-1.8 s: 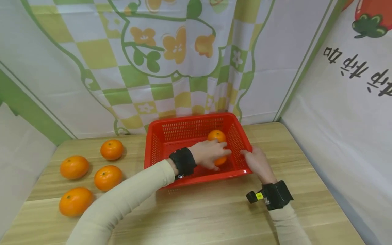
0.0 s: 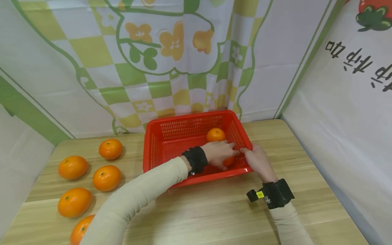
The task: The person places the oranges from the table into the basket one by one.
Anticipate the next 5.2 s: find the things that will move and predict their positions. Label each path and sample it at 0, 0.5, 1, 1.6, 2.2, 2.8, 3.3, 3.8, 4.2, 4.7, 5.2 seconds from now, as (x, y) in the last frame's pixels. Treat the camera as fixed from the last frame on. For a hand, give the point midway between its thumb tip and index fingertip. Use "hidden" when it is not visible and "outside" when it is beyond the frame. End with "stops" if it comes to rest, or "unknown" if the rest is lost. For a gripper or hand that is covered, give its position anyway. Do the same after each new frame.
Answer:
left hand: (228, 162) (228, 162) (229, 162) (229, 161) (228, 160) (222, 155) (216, 155) (209, 155) (201, 154) (189, 153) (182, 153)

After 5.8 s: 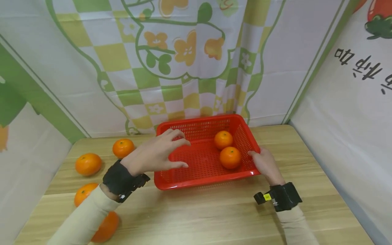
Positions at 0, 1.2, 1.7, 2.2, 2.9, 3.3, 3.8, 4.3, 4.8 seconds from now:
left hand: (183, 157) (157, 164) (143, 181) (134, 196) (126, 206) (123, 214) (123, 218) (120, 218) (118, 219)

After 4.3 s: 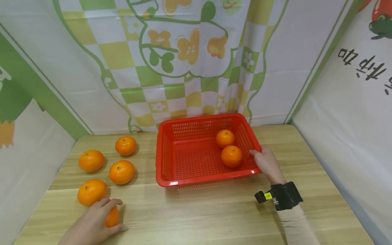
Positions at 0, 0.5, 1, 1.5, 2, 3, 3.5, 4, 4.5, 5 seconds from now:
orange: (104, 220) (103, 220) (109, 216) (112, 213) (117, 208) (130, 198) (135, 189) (139, 182) (140, 179) (144, 178)
left hand: (122, 214) (120, 215) (121, 213) (123, 211) (129, 206) (140, 195) (144, 187) (148, 180) (149, 179) (152, 177)

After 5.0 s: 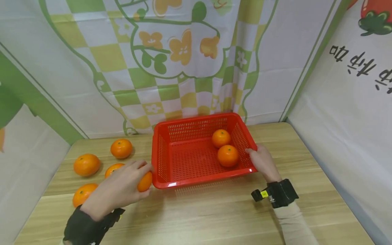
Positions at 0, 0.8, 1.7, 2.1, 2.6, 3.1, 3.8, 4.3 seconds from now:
orange: (138, 180) (142, 176) (150, 170) (158, 170) (164, 165) (168, 159) (172, 156) (178, 151)
left hand: (148, 179) (151, 177) (157, 171) (165, 172) (169, 168) (173, 163) (177, 159) (182, 156)

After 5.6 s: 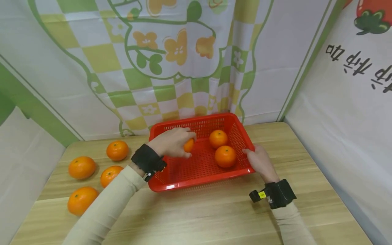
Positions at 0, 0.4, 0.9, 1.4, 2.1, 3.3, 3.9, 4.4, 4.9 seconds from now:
orange: (185, 144) (187, 143) (191, 142) (195, 142) stops
left hand: (188, 149) (191, 148) (194, 146) (198, 146) (200, 145) (203, 146) (201, 146) (199, 144) (196, 142)

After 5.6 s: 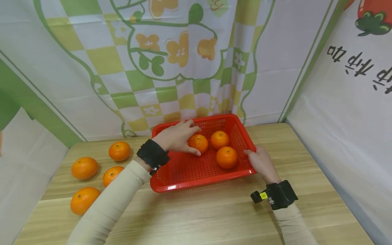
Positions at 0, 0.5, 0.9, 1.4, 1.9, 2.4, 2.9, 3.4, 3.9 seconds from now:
left hand: (195, 143) (188, 143) (181, 143) (168, 143) (153, 145) (144, 149) (134, 159) (129, 166) (127, 172)

